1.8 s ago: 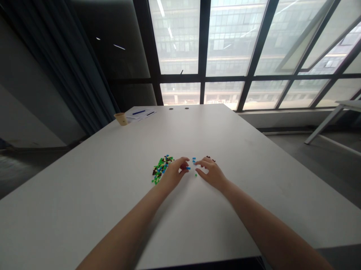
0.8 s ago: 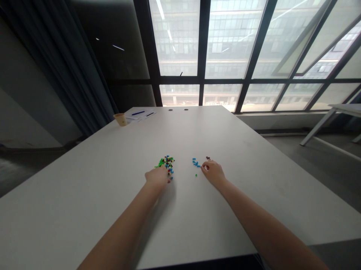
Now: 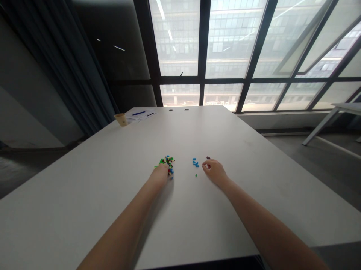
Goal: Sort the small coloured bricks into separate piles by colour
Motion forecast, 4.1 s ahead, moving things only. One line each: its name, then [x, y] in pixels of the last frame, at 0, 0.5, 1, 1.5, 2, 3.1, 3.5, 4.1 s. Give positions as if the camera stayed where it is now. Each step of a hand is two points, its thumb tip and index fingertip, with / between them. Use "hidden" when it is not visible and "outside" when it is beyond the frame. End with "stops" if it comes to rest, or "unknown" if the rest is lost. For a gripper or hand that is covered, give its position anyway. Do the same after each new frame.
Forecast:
small cream brick: hidden hidden [192, 165] [192, 168] [192, 170] [216, 163] [219, 174] [220, 177]
left hand: [167, 171]/[169, 175] [167, 167]/[169, 169] [192, 166]/[188, 164] [195, 171]/[190, 169] [197, 173]/[191, 172] [169, 168]/[172, 167] [168, 172]/[172, 166] [170, 169]/[173, 168]
right hand: [204, 166]/[202, 167] [205, 166]/[203, 168] [206, 166]/[203, 167] [202, 164]/[199, 164] [196, 172]/[193, 171] [217, 163]/[216, 163] [221, 175]/[221, 175] [222, 173]/[220, 174]

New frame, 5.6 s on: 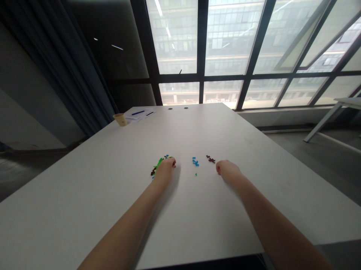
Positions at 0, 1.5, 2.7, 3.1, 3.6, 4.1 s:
small dark brown brick: hidden [179, 166] hidden [219, 158] [215, 163] [215, 163]
left hand: [174, 165]/[176, 166] [180, 165]/[184, 165] [193, 170]/[195, 169] [172, 168]/[172, 166] [170, 166]/[173, 166] [173, 165]/[177, 166]
right hand: [223, 173]/[218, 173] [226, 171]/[220, 172] [197, 170]/[194, 171] [220, 159]/[218, 158] [221, 160]/[217, 158] [219, 158]/[215, 156]

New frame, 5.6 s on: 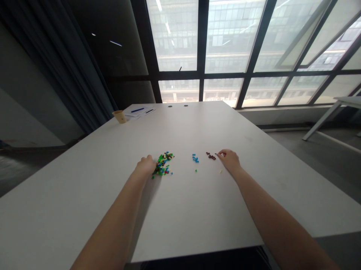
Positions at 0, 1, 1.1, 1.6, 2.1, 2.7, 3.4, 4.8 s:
oblong dark brown brick: hidden [161, 163] [162, 163] [160, 160] [182, 154] [188, 159] [200, 157] [217, 157]
left hand: [157, 162]/[153, 161] [162, 168]/[164, 166] [163, 167]/[165, 167] [164, 163]/[167, 161] [182, 156]/[182, 152] [189, 161]/[185, 150] [187, 162]/[187, 157] [168, 159]/[171, 157]
right hand: [218, 154]/[219, 156] [216, 154]/[215, 156] [216, 154]/[215, 156] [216, 154]/[215, 156] [215, 154]/[214, 156] [203, 159]/[200, 157] [203, 159]/[202, 159] [217, 153]/[218, 157]

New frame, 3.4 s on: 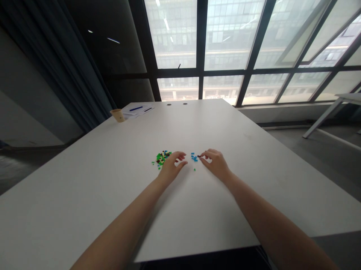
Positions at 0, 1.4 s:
oblong dark brown brick: [199, 156] [216, 156]
left hand: [185, 162]/[185, 156] [166, 158]/[170, 156]
right hand: [202, 158]/[201, 158] [217, 151]/[217, 156]

